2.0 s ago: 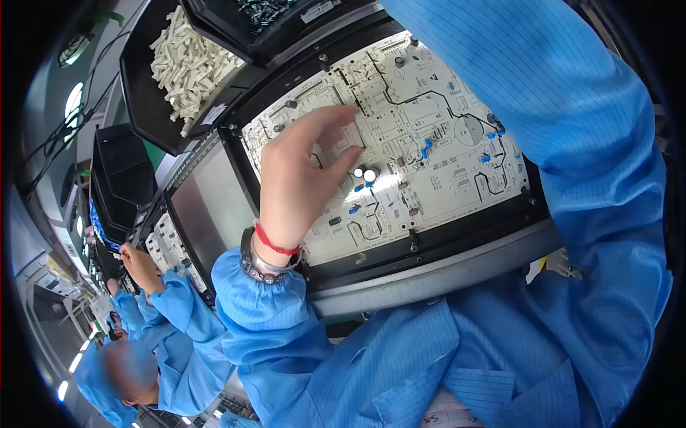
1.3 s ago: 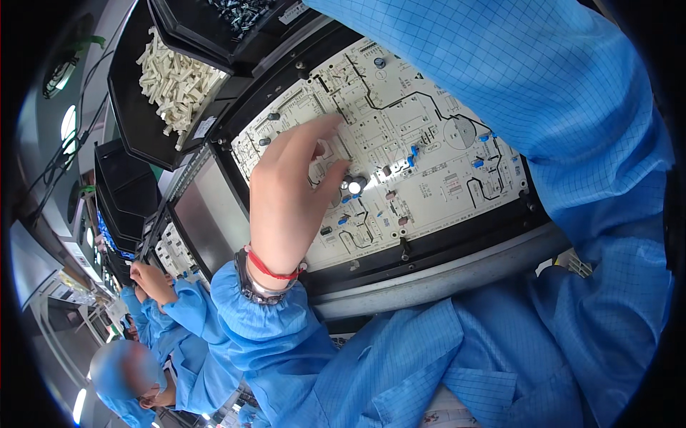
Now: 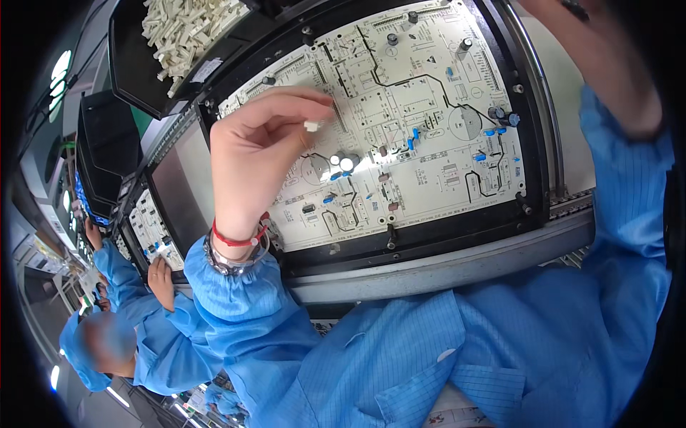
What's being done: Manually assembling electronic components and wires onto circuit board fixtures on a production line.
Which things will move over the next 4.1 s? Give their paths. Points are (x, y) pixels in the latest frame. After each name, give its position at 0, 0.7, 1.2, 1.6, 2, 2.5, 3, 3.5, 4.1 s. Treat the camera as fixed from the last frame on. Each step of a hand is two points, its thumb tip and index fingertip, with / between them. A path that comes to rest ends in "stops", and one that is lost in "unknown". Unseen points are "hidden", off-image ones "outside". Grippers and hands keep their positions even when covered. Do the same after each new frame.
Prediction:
white plastic connector: hidden hidden hidden hidden hidden hidden (239, 40) (449, 68) hidden
left hand: (304, 136)/(324, 109) (336, 140)/(334, 105) (331, 137)/(336, 106) (238, 61)/(240, 38) (233, 31)/(238, 16) (209, 36)/(214, 25) (236, 47)/(232, 30) (438, 83)/(443, 59) (438, 99)/(441, 67)

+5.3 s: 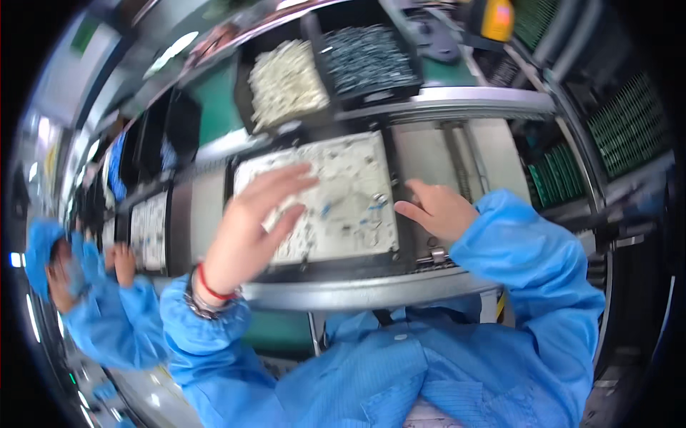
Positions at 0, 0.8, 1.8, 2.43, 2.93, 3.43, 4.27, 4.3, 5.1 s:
black board carrier fixture: (279, 367) (359, 377) (477, 243) (516, 173) (514, 169) (525, 156) (511, 145) (512, 144) (516, 161)
left hand: (295, 212)/(310, 186) (295, 371)/(290, 369) (469, 375)/(371, 405) (449, 161)/(435, 136) (438, 154)/(426, 137) (454, 151)/(463, 162) (447, 124)/(448, 125) (446, 123)/(447, 125) (421, 139)/(435, 148)
right hand: (401, 204)/(409, 193) (433, 201)/(416, 184) (573, 205)/(557, 195) (568, 144)/(560, 153) (594, 141)/(593, 133) unknown

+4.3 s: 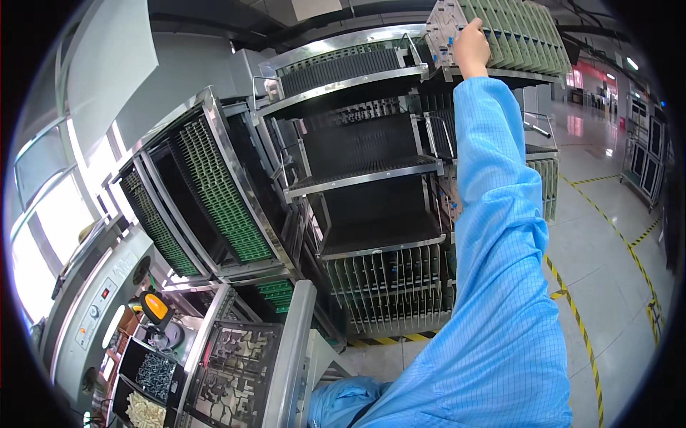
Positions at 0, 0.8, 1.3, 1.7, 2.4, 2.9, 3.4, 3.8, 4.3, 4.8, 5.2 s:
black board carrier fixture: (233, 374) (237, 385) (235, 373) (221, 383) stops
white circuit board: (449, 32) (432, 24) (260, 268) (216, 310) (209, 318) (189, 299) (183, 305) (255, 286) (246, 362) (236, 372) (239, 387)
left hand: (207, 413)/(211, 410) outside (212, 418)/(225, 416) outside outside outside outside/(220, 427) outside/(212, 425) outside/(213, 420) outside/(188, 417) (201, 411)/(190, 395)
right hand: (462, 34)/(471, 30) (473, 11)/outside (350, 249)/(347, 241) (257, 301)/(254, 297) (239, 315)/(237, 317) (205, 328)/(204, 322) (207, 325)/(204, 315) (313, 261)/(308, 260) (258, 305)/(252, 306) (251, 320)/(238, 310) (254, 348)/(237, 337)

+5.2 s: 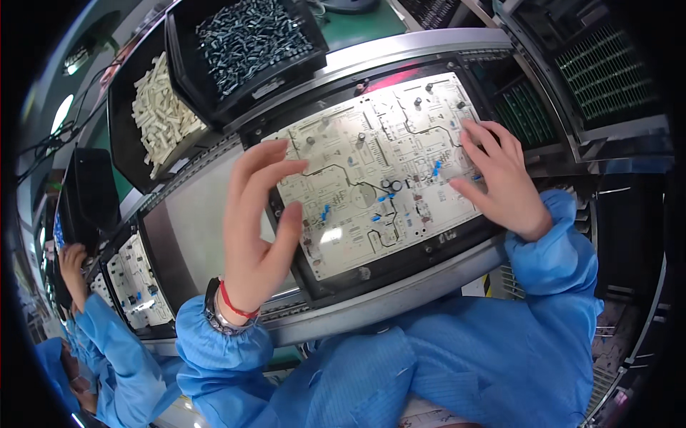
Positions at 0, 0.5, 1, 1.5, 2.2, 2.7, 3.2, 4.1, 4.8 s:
left hand: (291, 211)/(299, 166) (405, 158)/(406, 104) (395, 155)/(391, 107) (259, 158)/(255, 123) (284, 275)/(288, 247) (311, 296)/(307, 278) (328, 280)/(324, 272) (421, 289)/(441, 243) (439, 281)/(456, 238)
right hand: (466, 177)/(466, 134) (457, 71)/(456, 62) (445, 78)/(446, 66) (355, 95)/(359, 87) (427, 268)/(399, 245) (437, 247)/(413, 240) (428, 246)/(418, 246) (507, 222)/(495, 211) (484, 224)/(476, 224)

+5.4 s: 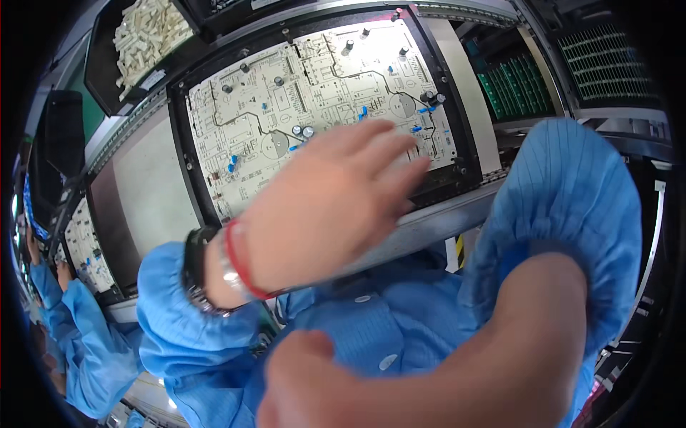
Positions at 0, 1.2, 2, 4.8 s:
left hand: (397, 219)/(428, 177) (159, 31)/(165, 24) (181, 141)/(187, 123) (239, 130)/(244, 102)
right hand: (411, 305)/(393, 283) outside outside unknown

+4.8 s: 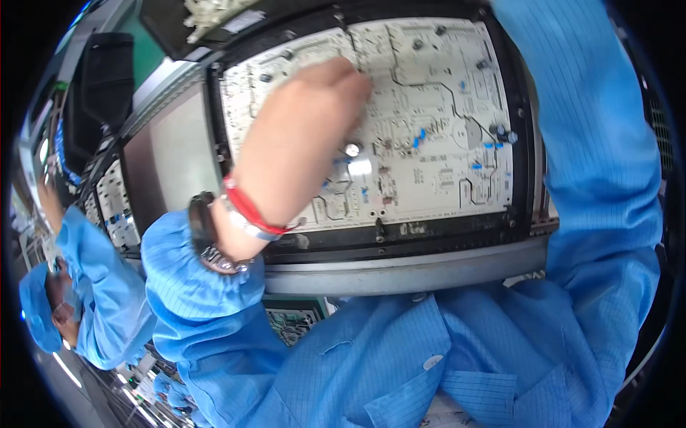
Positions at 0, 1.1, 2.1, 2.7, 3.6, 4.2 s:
left hand: (348, 120)/(364, 91) outside (360, 218)/(395, 159) (459, 144)/(478, 125) (452, 142)/(457, 136) (288, 319)/(268, 315)

